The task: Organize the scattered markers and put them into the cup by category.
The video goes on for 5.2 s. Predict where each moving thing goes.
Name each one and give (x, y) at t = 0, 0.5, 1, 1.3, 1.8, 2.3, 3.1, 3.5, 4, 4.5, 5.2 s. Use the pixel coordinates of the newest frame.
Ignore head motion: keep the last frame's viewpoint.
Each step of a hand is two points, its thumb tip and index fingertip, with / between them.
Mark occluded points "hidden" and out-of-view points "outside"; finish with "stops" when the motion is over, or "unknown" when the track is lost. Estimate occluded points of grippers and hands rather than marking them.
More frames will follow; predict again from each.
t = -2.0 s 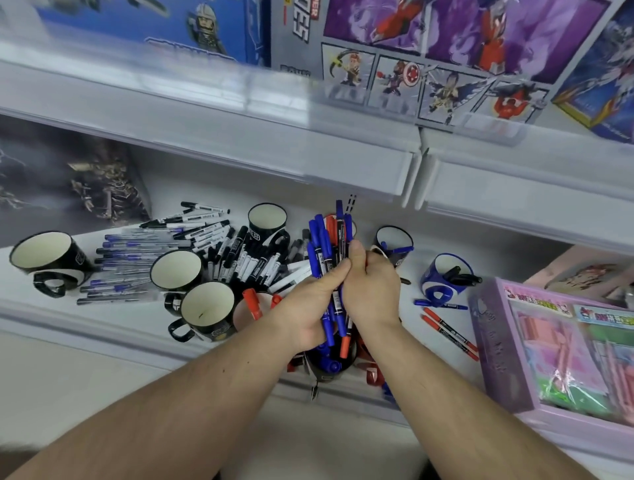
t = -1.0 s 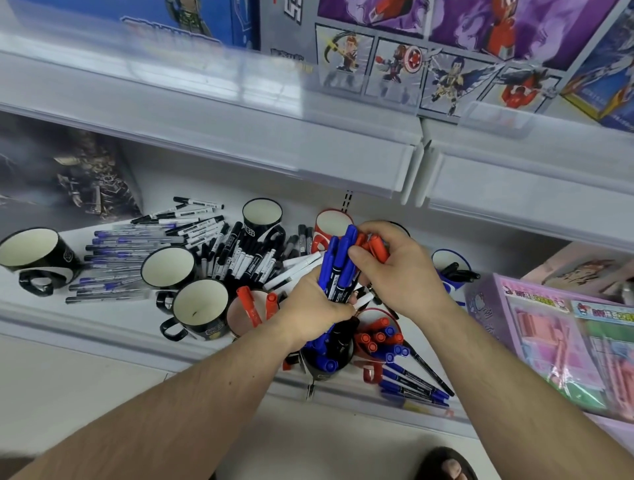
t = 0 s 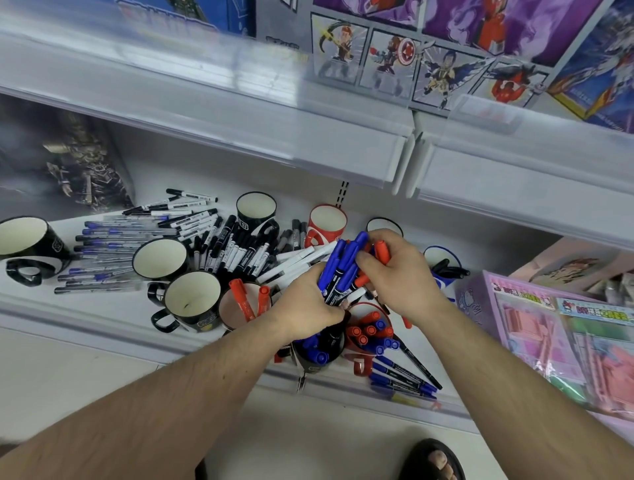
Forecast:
bunch of blue markers: (333, 285) (330, 287) (282, 260) (256, 255) (173, 245) (158, 264) (169, 263) (181, 268) (193, 261) (202, 264) (198, 288)
bunch of red markers: (367, 275) (378, 276) (370, 267) (354, 272) (244, 269) (204, 285) (201, 292) (213, 278) stops
left hand: (344, 310)/(346, 277) (332, 320)/(339, 297) (280, 289)/(287, 275) (248, 289)/(252, 276) (187, 274)/(185, 269) (178, 289)/(173, 284) (175, 295)/(174, 283) (193, 296)/(191, 287) (205, 289)/(197, 286) (218, 289)/(204, 281) (173, 279)/(187, 234)
right hand: (359, 251)/(354, 243) (396, 249)/(395, 251) (408, 243)/(409, 245) (380, 260)/(384, 252) (261, 239)/(268, 245) (203, 262)/(210, 264) (206, 283)/(206, 270) (153, 285)/(181, 226) (191, 244)/(189, 235) (183, 260)/(188, 254) (206, 260)/(216, 237)

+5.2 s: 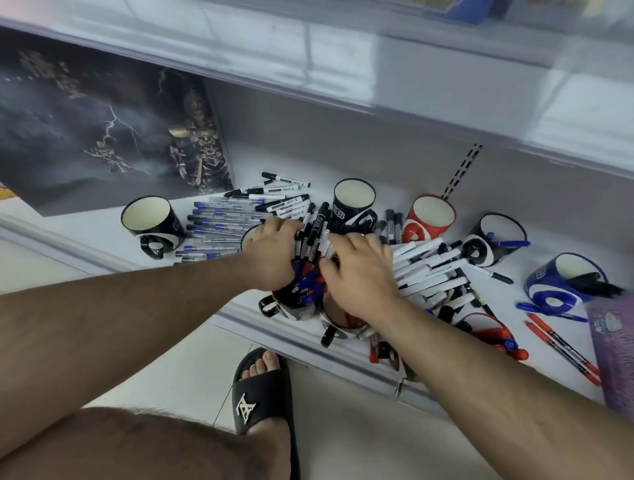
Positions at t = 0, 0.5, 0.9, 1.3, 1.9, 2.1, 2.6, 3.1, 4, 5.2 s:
bunch of blue, red and black markers: (519, 404) (519, 404) (519, 404) (519, 404) (519, 399) (513, 399) (505, 389) (495, 391) (548, 372) (606, 343)
left hand: (286, 268)/(299, 222) (456, 316)/(476, 284) (545, 330)/(555, 307) (529, 311)/(540, 293) (529, 337)/(546, 321) (521, 336)/(539, 321) (514, 340)/(527, 327) (504, 354)/(507, 356) (515, 354)/(506, 298) (592, 355)/(590, 364)
right hand: (323, 253)/(330, 228) (514, 301)/(500, 298) (583, 359)/(588, 328) (536, 343)/(555, 318) (511, 422)/(515, 365) (508, 413)/(513, 363) (501, 408)/(509, 374) (487, 403)/(496, 369) (543, 371)/(546, 364) (589, 321)/(572, 270)

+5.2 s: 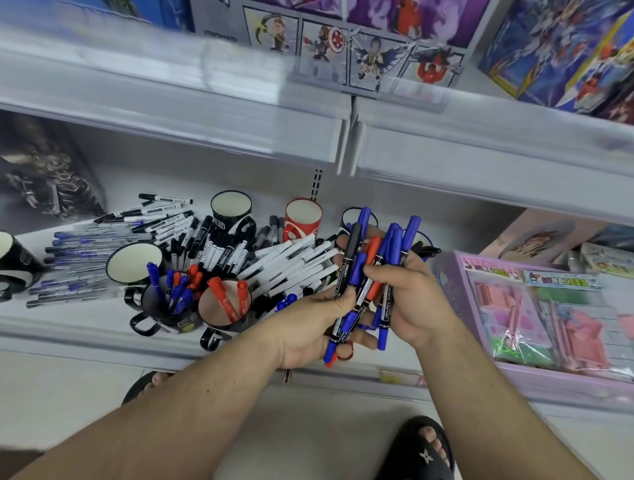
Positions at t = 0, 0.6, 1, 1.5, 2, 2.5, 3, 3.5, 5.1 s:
bunch of blue, red and black markers: (371, 282) (365, 285) (321, 268) (269, 266) (210, 254) (189, 256) (143, 261) (132, 253) hidden
left hand: (362, 293)/(375, 302) (376, 304)/(373, 320) (330, 318)/(333, 300) (269, 319)/(264, 321) (232, 308)/(232, 307) (206, 270)/(215, 250) (191, 279)/(195, 254) (163, 278)/(154, 235) (261, 263)/(277, 218)
right hand: (358, 269)/(352, 236) (358, 269)/(351, 252) (300, 265)/(310, 254) (256, 241)/(314, 229) (212, 239)/(241, 213) (215, 216)/(216, 239) (166, 243)/(177, 251) (197, 231)/(200, 233) (337, 224)/(354, 215)

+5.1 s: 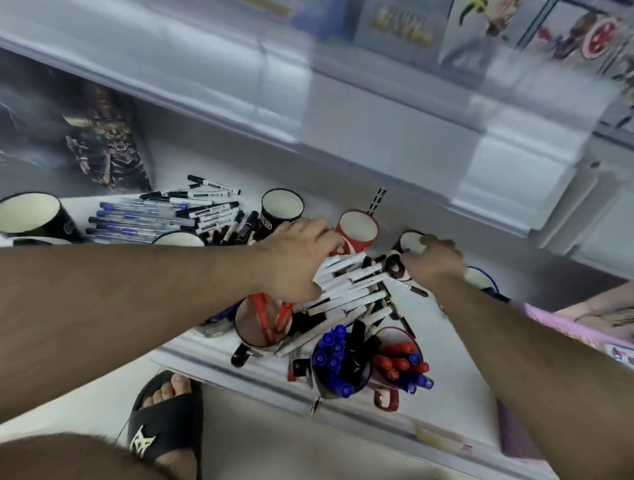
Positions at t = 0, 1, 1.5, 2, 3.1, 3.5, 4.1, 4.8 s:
few blue markers: hidden hidden hidden (404, 239) (197, 288) hidden hidden hidden
black mug with cream interior: (204, 319) (204, 319) (204, 319) (204, 319) (196, 314) (188, 300) (188, 302) (401, 306)
left hand: (320, 286)/(345, 236) (329, 285)/(345, 253) (323, 284)/(339, 258) (329, 264)/(334, 238) (156, 308)/(166, 311) (181, 309)/(181, 312) (178, 292)/(175, 311) (377, 296)/(374, 306)

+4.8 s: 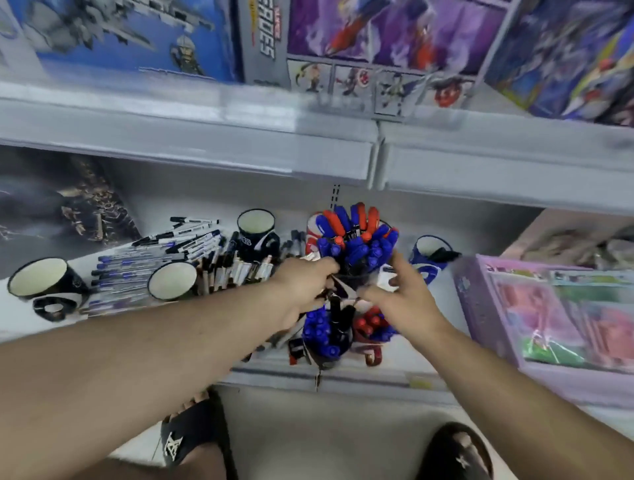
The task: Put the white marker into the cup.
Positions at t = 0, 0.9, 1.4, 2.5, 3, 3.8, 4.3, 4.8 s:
black mug with cream interior: (354, 269) (458, 336) (465, 330) (465, 317) stops
black mug of thick blue and black markers: (327, 338) (327, 338) (327, 338) (354, 334) (382, 336) (376, 336) stops
red mug of red and blue markers: (371, 330) (371, 330) (371, 330) (398, 340) (418, 331) (387, 310) stops
bunch of white markers: (324, 277) (324, 277) (324, 277) (324, 277) (324, 277) (328, 272) (313, 276) (319, 231)
left hand: (336, 267)/(335, 275) (459, 344)/(454, 352) (473, 360)/(471, 360) (364, 354)/(331, 304) (398, 362)/(361, 306) (282, 282)/(286, 270) (282, 276)/(284, 265) (320, 271)/(310, 244)
right hand: (358, 291)/(361, 250) (480, 353)/(471, 341) (513, 344)/(504, 333) (387, 342)/(374, 310) (404, 340)/(393, 304) (315, 313)/(294, 276) (325, 294)/(313, 283) (318, 242)/(320, 229)

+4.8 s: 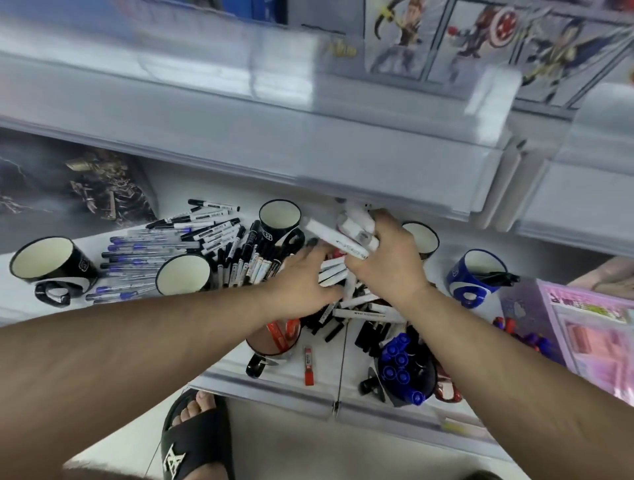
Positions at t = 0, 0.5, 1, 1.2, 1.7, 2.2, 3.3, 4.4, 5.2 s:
bunch of white markers: (350, 238) (386, 266) (296, 279) (279, 269) (272, 272) (264, 273) (201, 253) (165, 294) hidden
left hand: (348, 289)/(336, 251) (324, 285)/(332, 283) (332, 313)/(329, 282) (311, 287)/(318, 280) (287, 250)/(290, 248) (290, 277)/(289, 266) (197, 279)/(187, 232) (161, 327)/(167, 318) (220, 283)/(240, 251)
right hand: (348, 253)/(353, 238) (361, 267)/(368, 265) (278, 330)/(297, 276) (268, 328)/(300, 261) (327, 304)/(304, 310) (284, 276)/(255, 285) (197, 235)/(198, 230) (153, 294)/(151, 288) (243, 289)/(257, 252)

